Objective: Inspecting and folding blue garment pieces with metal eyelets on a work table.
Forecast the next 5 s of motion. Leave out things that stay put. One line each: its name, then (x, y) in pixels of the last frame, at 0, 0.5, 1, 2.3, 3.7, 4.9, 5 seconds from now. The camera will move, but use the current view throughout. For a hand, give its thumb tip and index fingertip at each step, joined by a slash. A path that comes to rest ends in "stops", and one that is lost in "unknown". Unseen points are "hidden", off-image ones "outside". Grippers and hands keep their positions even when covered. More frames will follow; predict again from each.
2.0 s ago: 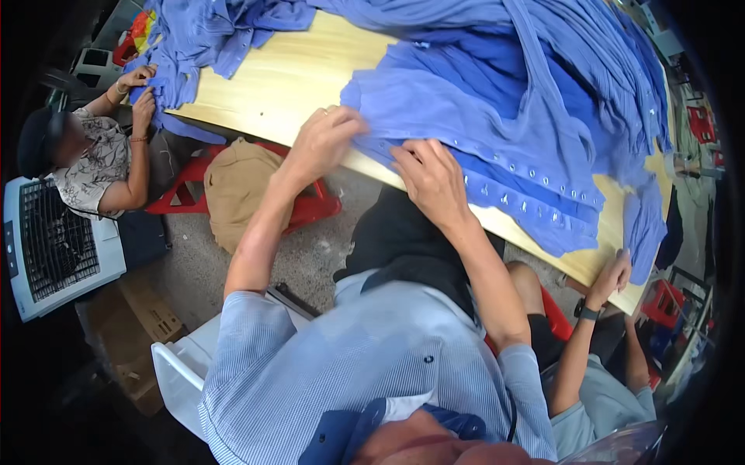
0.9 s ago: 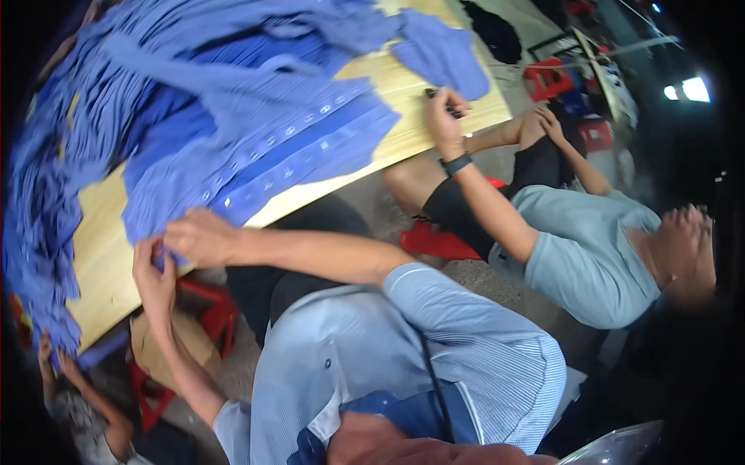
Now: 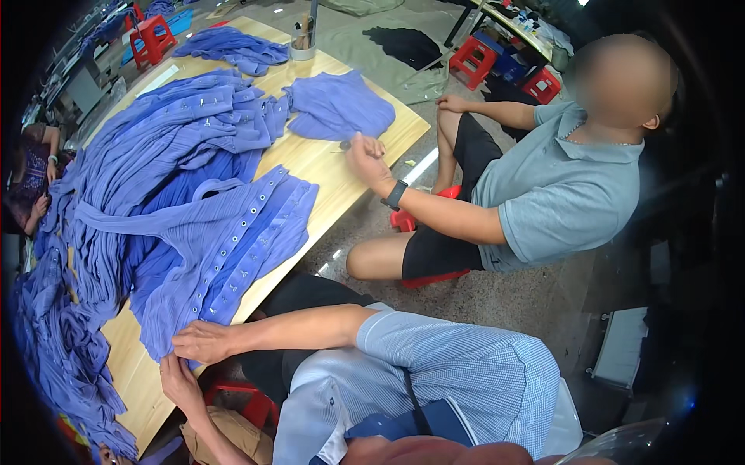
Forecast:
blue ribbed top with metal eyelets and hooks: (207, 246) (208, 244) (214, 240) (202, 264) (205, 270) (222, 239) (221, 237)
left hand: (178, 360)/(174, 355) (177, 359)/(172, 350) (177, 352)/(171, 342) (187, 364)/(177, 343) (195, 343)/(190, 335) (178, 345)/(179, 341) (178, 346)/(180, 342)
right hand: (190, 355)/(190, 352) (196, 363)/(190, 356) (193, 355)/(190, 347) (208, 334)/(192, 337) (199, 335)/(197, 334) (186, 344)/(188, 339) (186, 346)/(188, 339)

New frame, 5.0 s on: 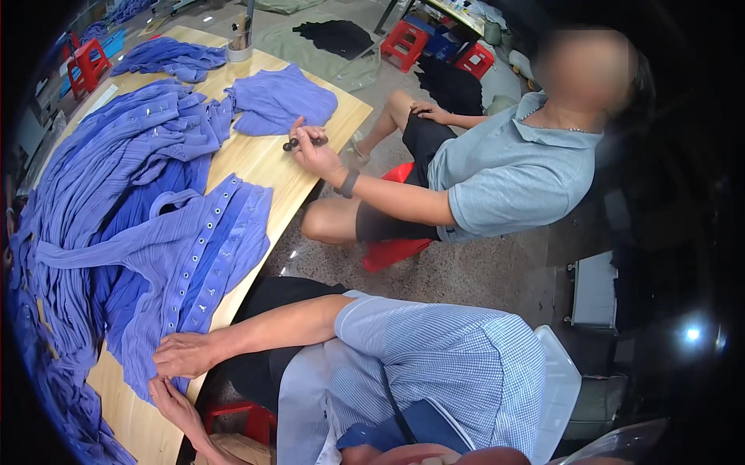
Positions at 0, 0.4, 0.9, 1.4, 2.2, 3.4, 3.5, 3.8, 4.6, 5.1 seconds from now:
blue ribbed top with metal eyelets and hooks: (180, 258) (172, 276) (170, 312) (172, 298) (168, 298) (165, 301) (167, 300) (172, 303) (176, 285) (172, 272)
left hand: (164, 382)/(165, 379) (182, 383)/(175, 376) (194, 392)/(179, 383) (186, 363)/(180, 360) (178, 361)/(177, 359) (185, 378)/(176, 370) (187, 375)/(178, 369) (195, 369)/(185, 366) (184, 358)/(183, 355) (180, 362)/(181, 358)
right hand: (172, 380)/(172, 373) (184, 378)/(179, 376) (205, 358)/(196, 363) (200, 356)/(194, 358) (187, 358)/(184, 355) (200, 358)/(188, 360) (202, 351)/(188, 354) (211, 347)/(200, 350) (197, 351)/(195, 348) (192, 352)/(194, 351)

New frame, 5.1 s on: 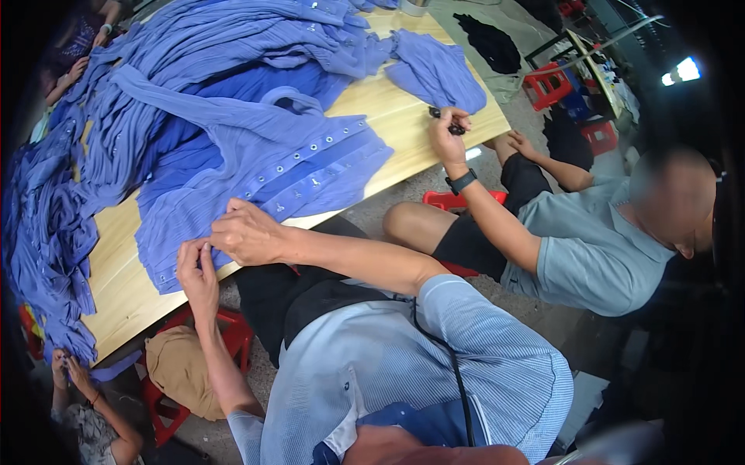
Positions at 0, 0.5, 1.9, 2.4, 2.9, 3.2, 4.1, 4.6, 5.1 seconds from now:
blue ribbed top with metal eyelets and hooks: (247, 163) (240, 186) (241, 182) (247, 179) (249, 176) (244, 181) (234, 194) (242, 177) (246, 171)
left hand: (204, 248)/(206, 244) (223, 256)/(220, 244) (228, 241)/(229, 237) (224, 238)/(227, 236) (227, 250)/(226, 242) (228, 251)/(230, 236) (239, 231)/(239, 224) (223, 240)/(225, 231) (226, 238)/(226, 234)
right hand: (222, 246)/(224, 245) (239, 245)/(228, 241) (241, 241)/(244, 237) (237, 240)/(240, 234) (239, 247)/(236, 243) (268, 236)/(257, 231) (254, 225)/(251, 222) (243, 239)/(245, 235) (240, 237)/(242, 232)

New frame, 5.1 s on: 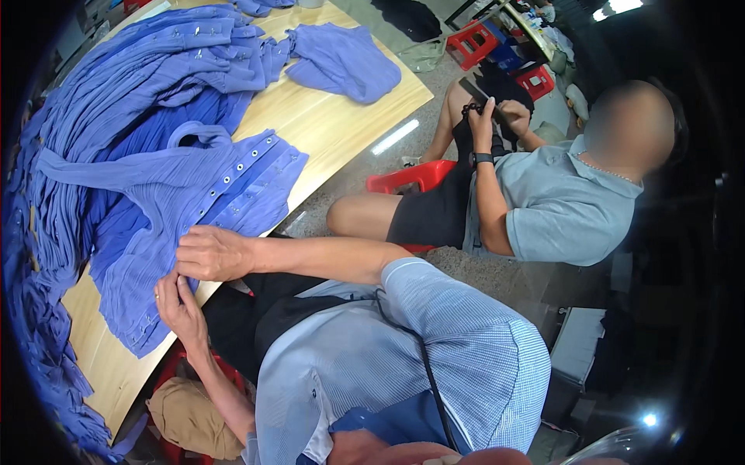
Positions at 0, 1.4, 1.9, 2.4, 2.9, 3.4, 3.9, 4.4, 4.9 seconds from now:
blue ribbed top with metal eyelets and hooks: (180, 207) (171, 242) (170, 245) (176, 239) (179, 232) (177, 231) (177, 238) stops
left hand: (180, 279)/(179, 274) (194, 256)/(192, 250) (199, 258)/(196, 247) (218, 265)/(208, 256) (215, 246)/(206, 241) (215, 241)/(209, 231) (213, 240)/(209, 231) (211, 238)/(207, 230) (221, 247)/(217, 235)
right hand: (192, 274)/(192, 269) (204, 248)/(204, 244) (212, 242)/(205, 243) (238, 238)/(228, 236) (234, 236)/(228, 235) (230, 232)/(225, 230) (228, 231)/(226, 231) (217, 228)/(214, 224) (244, 216)/(232, 215)

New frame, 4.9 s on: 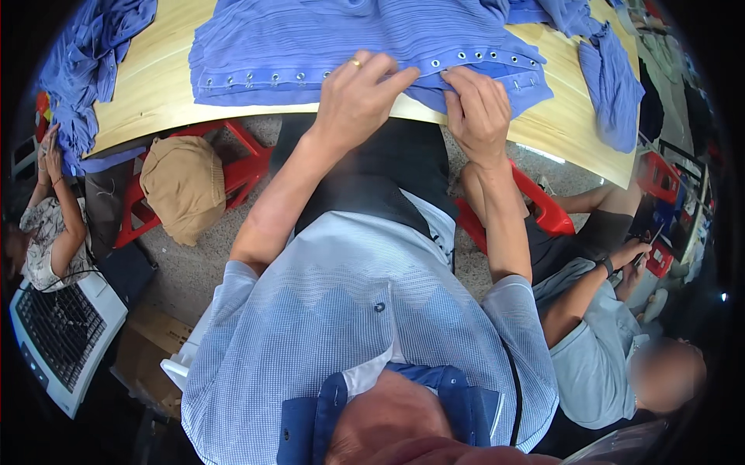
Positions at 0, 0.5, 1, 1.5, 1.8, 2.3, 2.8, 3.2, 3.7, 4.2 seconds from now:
blue ribbed top with metal eyelets and hooks: (367, 33) (379, 27) (382, 30) (372, 32) (375, 32) (390, 31) (392, 35) (385, 33) (393, 38) (377, 42)
left hand: (401, 85)/(413, 73) (425, 82)/(424, 71) (423, 69)/(430, 64) (428, 71)/(433, 65) (437, 86)/(443, 71) (455, 79)/(454, 65) (453, 72)/(458, 68) (455, 73)/(463, 66) (463, 97)/(472, 83) (471, 80)/(471, 76)
right hand: (450, 87)/(448, 76) (452, 96)/(448, 85) (444, 85)/(445, 76) (446, 74)/(451, 64) (465, 88)/(460, 77) (472, 94)/(475, 86) (468, 83)/(472, 74) (477, 76)/(476, 66) (487, 102)/(492, 93) (489, 101)/(490, 91)

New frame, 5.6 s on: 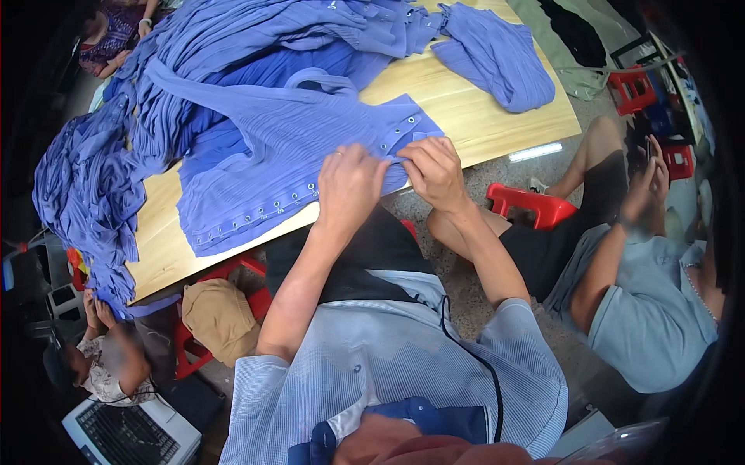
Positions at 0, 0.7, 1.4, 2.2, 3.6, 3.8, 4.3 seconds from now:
blue ribbed top with metal eyelets and hooks: (300, 151) (304, 152) (286, 166) (297, 154) stops
left hand: (385, 167)/(378, 158) (385, 144)/(386, 140) (393, 147)/(391, 140) (398, 143)/(392, 137) (401, 137)/(400, 132) (406, 143)/(406, 134) (417, 154)/(414, 145)
right hand: (408, 160)/(404, 153) (404, 147)/(403, 140) (414, 142)/(409, 136) (415, 156)/(409, 143) (413, 135)/(412, 130) (414, 132)/(413, 127) (440, 143)/(437, 133)

